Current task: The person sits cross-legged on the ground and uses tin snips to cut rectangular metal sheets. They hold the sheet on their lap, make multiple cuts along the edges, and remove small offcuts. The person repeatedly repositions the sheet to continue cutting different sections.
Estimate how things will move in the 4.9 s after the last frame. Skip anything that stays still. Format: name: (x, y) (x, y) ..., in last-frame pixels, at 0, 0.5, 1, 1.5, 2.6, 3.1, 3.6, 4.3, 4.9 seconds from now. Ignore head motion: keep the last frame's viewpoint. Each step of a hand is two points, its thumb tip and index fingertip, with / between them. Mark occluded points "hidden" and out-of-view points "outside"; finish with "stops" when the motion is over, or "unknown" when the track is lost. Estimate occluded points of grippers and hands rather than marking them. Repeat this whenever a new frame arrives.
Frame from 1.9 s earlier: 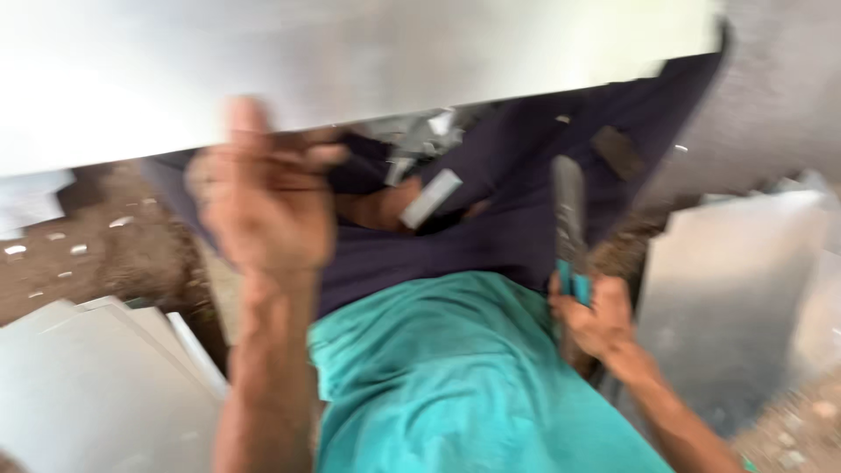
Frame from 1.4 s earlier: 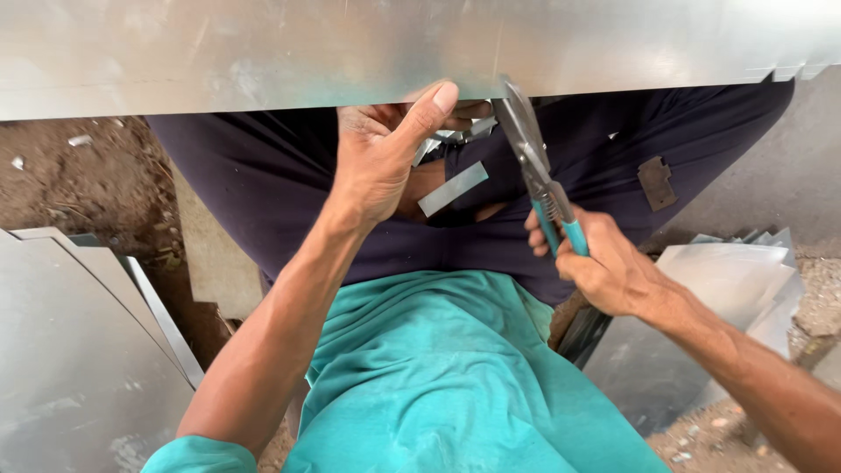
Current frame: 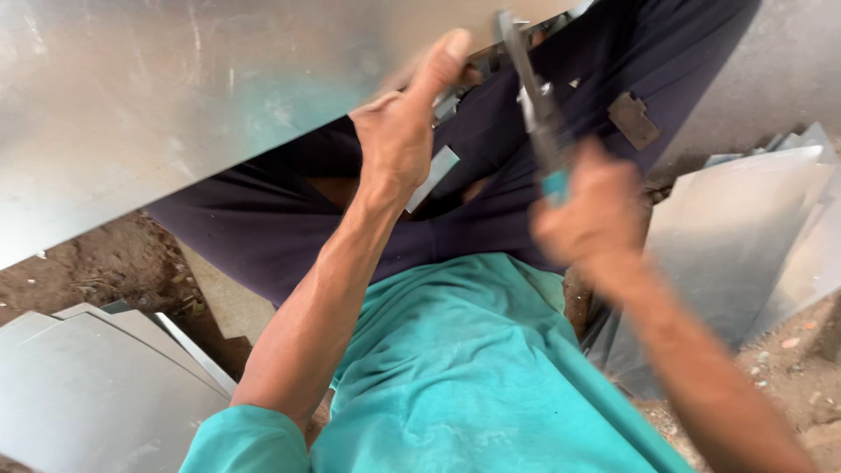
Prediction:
tin snips with teal handles: (537, 118) (502, 165) (435, 207) (315, 198) (309, 194) (387, 122) (459, 258) (507, 247) (507, 247)
large shiny metal sheet: (236, 85) (230, 89) (143, 174) (127, 195) (130, 195) (78, 178) (23, 151) (301, 47) (276, 9)
small dark notched metal gauge: (633, 121) (633, 121) (633, 121) (633, 121) (633, 121) (633, 121) (633, 121) (539, 61) (550, 53)
left hand: (458, 53)/(461, 43) (378, 154)/(354, 95) (94, 255)/(111, 233) (143, 222)/(175, 189) (283, 136)/(299, 130) (291, 95)/(311, 82) (228, 238)/(148, 201) (415, 140)/(425, 181) (448, 141)/(454, 167)
right hand: (537, 185)/(565, 166) (495, 243)/(481, 230) (466, 267)/(449, 261) (394, 244)/(373, 224) (345, 292)/(326, 260) (447, 183)/(457, 162) (508, 268)/(530, 243) (565, 99)/(571, 90) (567, 75)/(555, 61)

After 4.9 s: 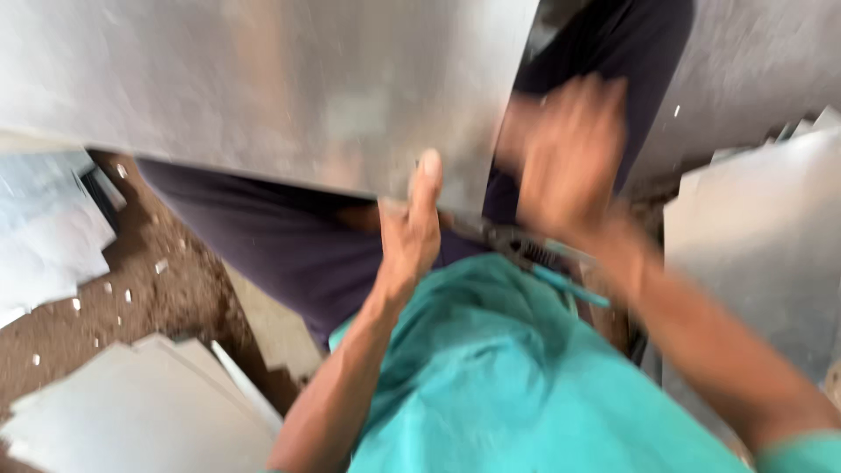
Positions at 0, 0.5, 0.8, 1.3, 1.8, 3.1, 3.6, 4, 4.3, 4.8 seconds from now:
tin snips with teal handles: (519, 248) (519, 248) (519, 248) (519, 248) (569, 302) (564, 177) (569, 176) (530, 238) (464, 225) (369, 210)
large shiny metal sheet: (276, 81) (292, 90) (293, 98) (276, 84) (399, 17) (436, 16) (430, 22) (427, 47) (254, 133) (217, 162)
small dark notched metal gauge: (532, 71) (542, 63) (503, 161) (579, 159) (557, 146) stops
left hand: (433, 164)/(446, 187) (425, 161)/(439, 193) (432, 161)/(444, 176) (393, 161)/(392, 161) (526, 91)/(535, 87) (576, 83)/(578, 75) (577, 86)/(576, 78) (506, 93)/(506, 87) (194, 204)/(193, 192) (231, 239)/(247, 231)
right hand: (510, 94)/(499, 84) (559, 96)/(559, 72) (491, 135)/(488, 132) (570, 222)/(563, 200) (593, 319)/(586, 302) (573, 275)/(539, 227) (559, 259)/(542, 249) (537, 294)/(528, 288) (516, 279)/(491, 259) (433, 272)/(399, 248)

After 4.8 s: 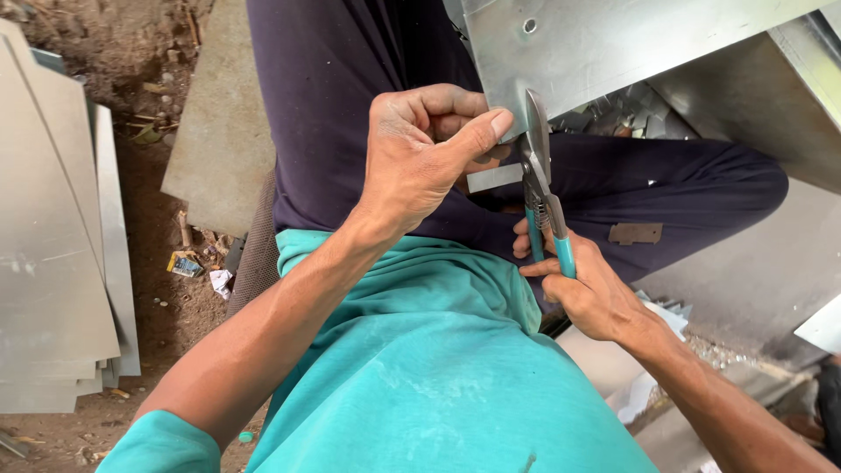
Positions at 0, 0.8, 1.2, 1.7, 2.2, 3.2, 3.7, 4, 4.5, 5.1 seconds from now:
tin snips with teal handles: (540, 184) (554, 172) (566, 145) (555, 230) (562, 238) (485, 82) (665, 236) (651, 241) (633, 219) (698, 237)
large shiny metal sheet: (605, 46) (611, 14) (623, 12) (641, 23) outside outside (664, 34) (711, 45) (733, 60) (699, 31)
rectangular metal offcut strip: hidden (522, 80) (536, 85) (471, 35) hidden hidden hidden hidden hidden hidden
left hand: (504, 115)/(502, 116) (519, 114)/(505, 126) (532, 137)/(523, 144) (470, 56)/(450, 18) (553, 110)/(545, 120) outside (676, 139)/(662, 131) (729, 193)/(719, 180) (730, 184)/(728, 169) (709, 196)/(696, 190)
right hand: (559, 285)/(523, 233) (557, 261)/(546, 251) (563, 238)/(549, 219) (561, 298)/(556, 291) (552, 287)/(537, 283) (536, 164)/(521, 160) (596, 311)/(575, 269) (579, 299)/(577, 243) (571, 268)/(568, 241) (617, 250)/(607, 239)

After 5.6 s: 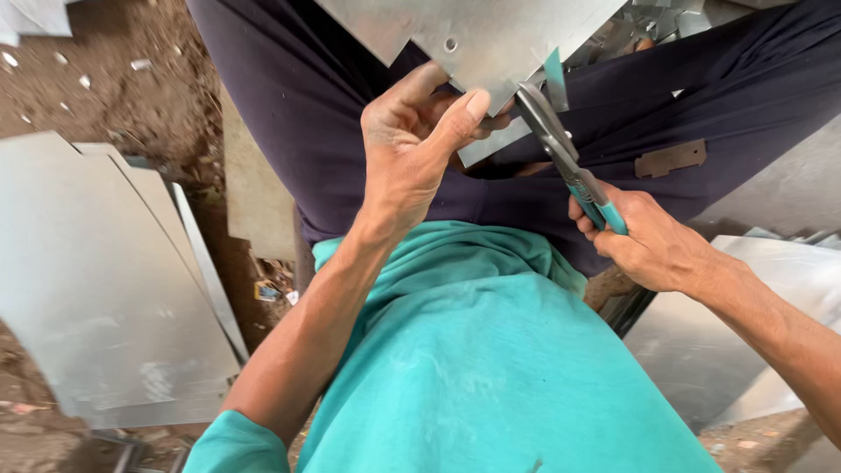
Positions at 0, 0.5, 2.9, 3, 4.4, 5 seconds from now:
tin snips with teal handles: (565, 160) (559, 171) (555, 250) stops
large shiny metal sheet: (473, 37) (431, 8) outside hidden hidden hidden
left hand: (482, 102)/(485, 76) (499, 85)/(484, 84) outside outside outside outside
right hand: (603, 241)/(580, 219) (594, 252)/(585, 242) unknown

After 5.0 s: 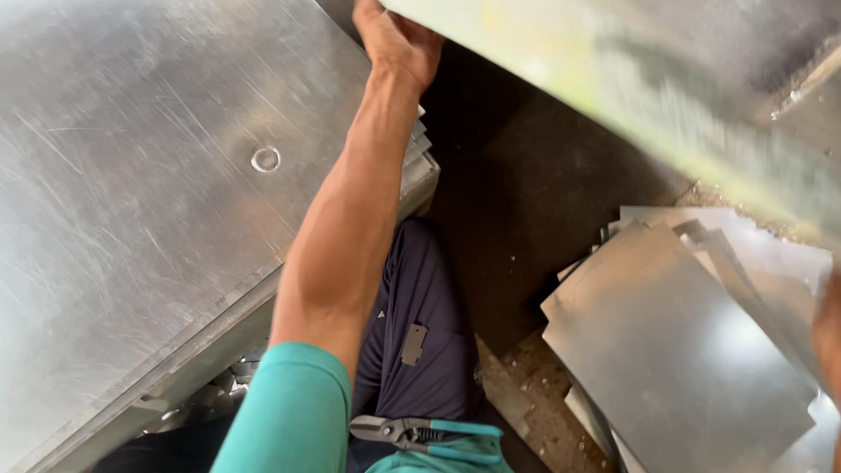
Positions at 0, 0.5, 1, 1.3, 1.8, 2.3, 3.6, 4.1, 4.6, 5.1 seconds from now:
large metal sheet with white stains: (657, 92) (621, 170) (296, 233) (204, 339) (163, 367) hidden (265, 337) (254, 347) (263, 343) (288, 391)
small dark notched metal gauge: (413, 344) (413, 344) (413, 344) (413, 344) (413, 344) (427, 293) (408, 263) (411, 288) (414, 310) (414, 310)
left hand: outside outside (166, 379)/(147, 365) outside (196, 450)/(209, 457) unknown
right hand: (754, 243)/(751, 255) (646, 313)/(645, 315) (625, 268)/(620, 263) (585, 250)/(585, 234) (354, 232)/(372, 215) (417, 294)/(417, 283) (418, 267)/(421, 257) (343, 317)/(358, 301) (467, 336)/(463, 308) (506, 409)/(498, 389)

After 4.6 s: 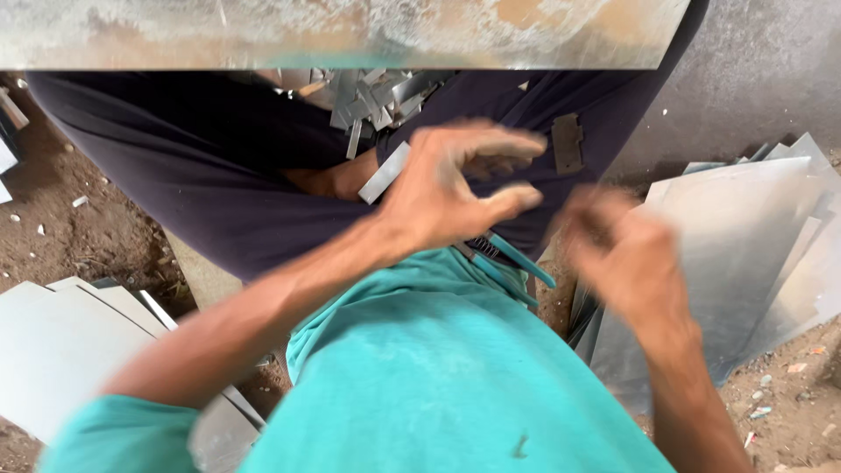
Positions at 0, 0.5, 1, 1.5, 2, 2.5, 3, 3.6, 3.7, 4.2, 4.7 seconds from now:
tin snips with teal handles: (497, 252) (518, 293) (442, 207) (440, 206) (493, 190) (463, 210) (478, 200) (483, 183) (486, 182) (537, 137) (525, 196)
large metal sheet with white stains: (342, 33) (337, 143) (240, 183) (214, 203) (248, 179) (265, 117) (293, 111) (279, 111) (284, 109) (222, 98) (184, 55)
left hand: (520, 152)/(539, 91) (253, 183)/(267, 166) (283, 259)/(296, 255) (274, 266)/(273, 280) (239, 235)/(260, 214) (410, 143)/(424, 123) (438, 147)/(440, 127) (435, 166)/(440, 147) (436, 168)/(442, 150) (463, 217)/(469, 208) outside
right hand: (563, 228)/(577, 194) (537, 316)/(534, 291) (527, 293)/(485, 249) (522, 275)/(487, 233) (560, 250)/(547, 242) (446, 313)/(426, 261) (448, 282)/(437, 262) (448, 266)/(436, 249) (450, 262)/(439, 249) (548, 225)/(557, 221) (519, 268)/(513, 264)

